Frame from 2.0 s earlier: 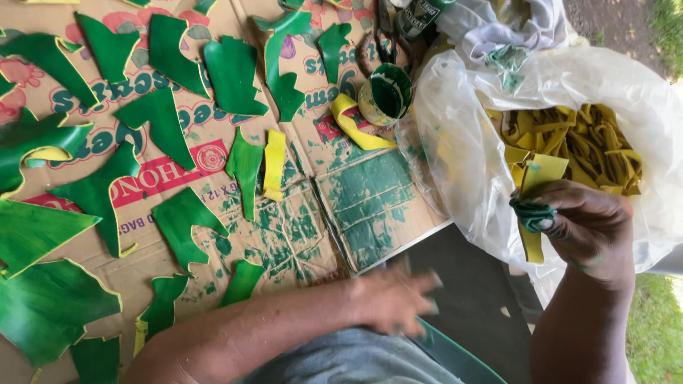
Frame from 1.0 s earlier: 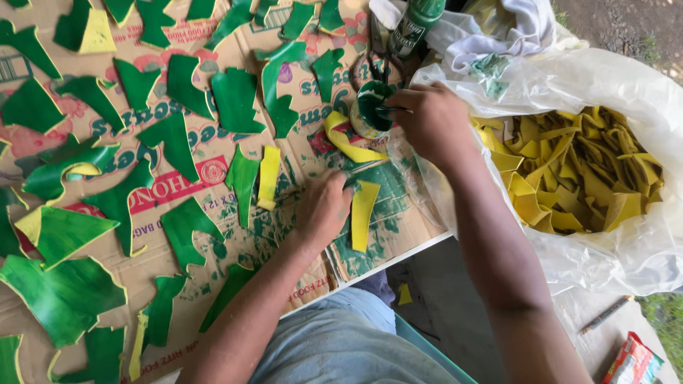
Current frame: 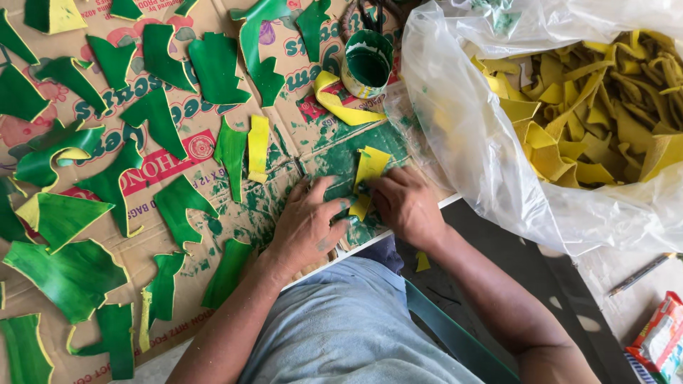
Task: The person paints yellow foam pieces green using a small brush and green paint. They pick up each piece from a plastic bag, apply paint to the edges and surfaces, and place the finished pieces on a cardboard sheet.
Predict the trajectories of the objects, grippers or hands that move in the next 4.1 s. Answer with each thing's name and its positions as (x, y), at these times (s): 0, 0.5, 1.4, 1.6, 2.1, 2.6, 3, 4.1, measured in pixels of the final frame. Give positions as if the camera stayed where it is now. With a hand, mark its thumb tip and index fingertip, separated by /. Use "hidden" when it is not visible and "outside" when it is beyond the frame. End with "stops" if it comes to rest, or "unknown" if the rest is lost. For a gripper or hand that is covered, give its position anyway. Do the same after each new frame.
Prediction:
tapered foam strip: (367, 179) (369, 179) (361, 197) (361, 191) (367, 184) (366, 179) (363, 192) (364, 183)
green paint-soaked dabbing wad: (365, 189) (354, 206) (359, 173) (364, 165) (355, 217) (358, 206) (362, 164) (372, 146)
left hand: (348, 225)/(346, 201) (342, 221)/(340, 184) (338, 220)/(344, 184) (338, 221)/(344, 186) (339, 220)/(341, 177) (335, 220)/(338, 178) (337, 220)/(337, 175) (345, 213)/(329, 174)
right hand: (374, 192)/(370, 182) (370, 214)/(361, 203) (370, 163)/(364, 154) (378, 166)/(373, 157) (370, 217)/(361, 203) (368, 226)/(362, 215) (370, 172)/(365, 160) (378, 149)/(374, 140)

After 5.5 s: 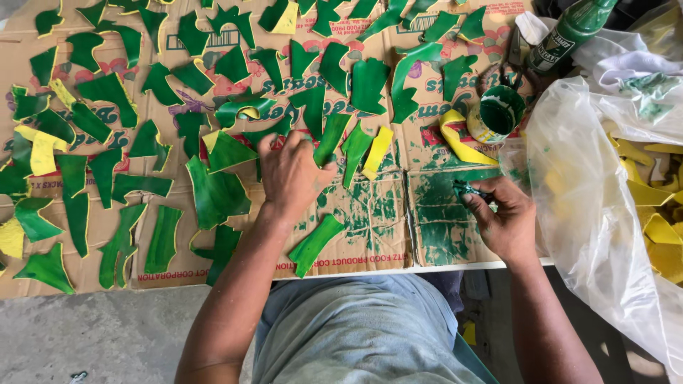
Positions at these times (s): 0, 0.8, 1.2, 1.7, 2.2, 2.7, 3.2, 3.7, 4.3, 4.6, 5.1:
tapered foam strip: (331, 137) (341, 118) (337, 123) stops
narrow rectangular foam strip: (378, 153) (378, 153) (394, 140) (495, 198) (481, 217) (466, 236) (471, 220) (469, 199) (466, 212) (466, 199) (452, 212)
green paint-soaked dabbing wad: (465, 190) (472, 189) (507, 186) (564, 190) (506, 161) (512, 155) (486, 87) (488, 88) (486, 100) (504, 158) (480, 198)
left hand: (332, 162)/(309, 152) (369, 153)/(351, 138) (389, 154)/(385, 145) (478, 210)/(475, 185) (483, 210)/(484, 187) (438, 266)/(457, 235) (460, 232)/(466, 226) (458, 217)/(461, 203) (446, 220)/(463, 210) (449, 217)/(443, 209) (428, 230)/(430, 220)
right hand: (468, 194)/(474, 187) (473, 197)/(478, 189) (506, 195)/(513, 186) (566, 194)/(571, 184) (511, 164)/(507, 156) (516, 159)/(513, 152) (495, 92)/(493, 93) (496, 91)/(494, 85) (499, 96)/(493, 97) (505, 167)/(504, 154) (479, 204)/(481, 196)

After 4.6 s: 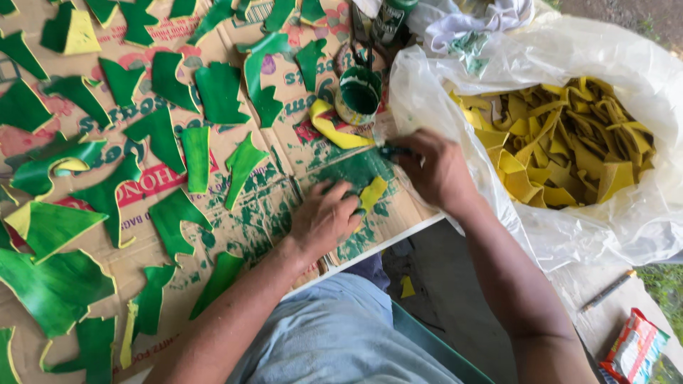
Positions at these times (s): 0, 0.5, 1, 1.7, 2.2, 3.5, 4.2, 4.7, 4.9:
narrow rectangular foam strip: (369, 198) (359, 217) (362, 218) (374, 192) (371, 193) (362, 204) (360, 210) (357, 211) (353, 197)
green paint-soaked dabbing wad: (391, 150) (381, 190) (372, 204) (400, 184) (361, 204) (368, 181) (360, 199) (390, 205) (381, 247)
left hand: (359, 217)/(351, 210) (344, 238)/(342, 227) (343, 237)/(336, 226) (352, 223)/(347, 215) (341, 201)/(351, 190) (343, 224)/(353, 178) (342, 227)/(351, 175) (347, 223)/(351, 171) (343, 223)/(346, 163)
right hand: (394, 159)/(390, 146) (382, 197)/(381, 188) (374, 212)/(370, 200) (403, 195)/(401, 182) (373, 216)/(365, 204) (372, 184)/(367, 174) (371, 203)/(364, 193) (389, 214)/(386, 206) (387, 241)/(382, 232)

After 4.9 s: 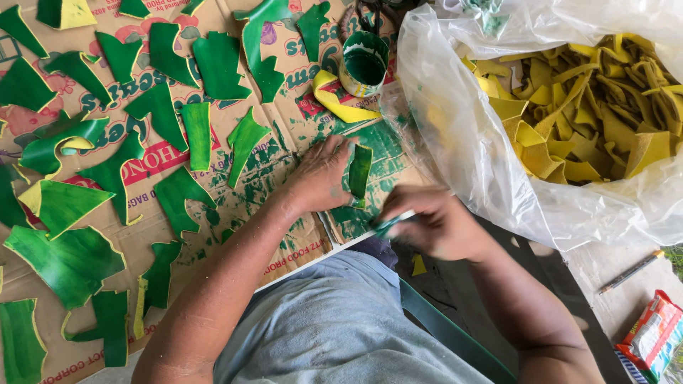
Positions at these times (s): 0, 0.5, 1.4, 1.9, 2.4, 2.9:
narrow rectangular foam strip: (360, 174) (364, 166) (361, 172) (358, 180) (348, 233) (348, 238)
green paint-soaked dabbing wad: (384, 225) (364, 198) (364, 205) (360, 144) (398, 234) (397, 196)
left hand: (350, 200)/(353, 138) (340, 210)/(356, 173) (345, 211)/(354, 168) (346, 206)/(342, 143) (346, 206)/(345, 145) (345, 217)/(343, 206)
right hand: (391, 220)/(386, 210) (373, 206)/(363, 196) (377, 213)/(367, 201) (369, 148)/(363, 137) (410, 219)/(403, 216) (404, 200)/(398, 192)

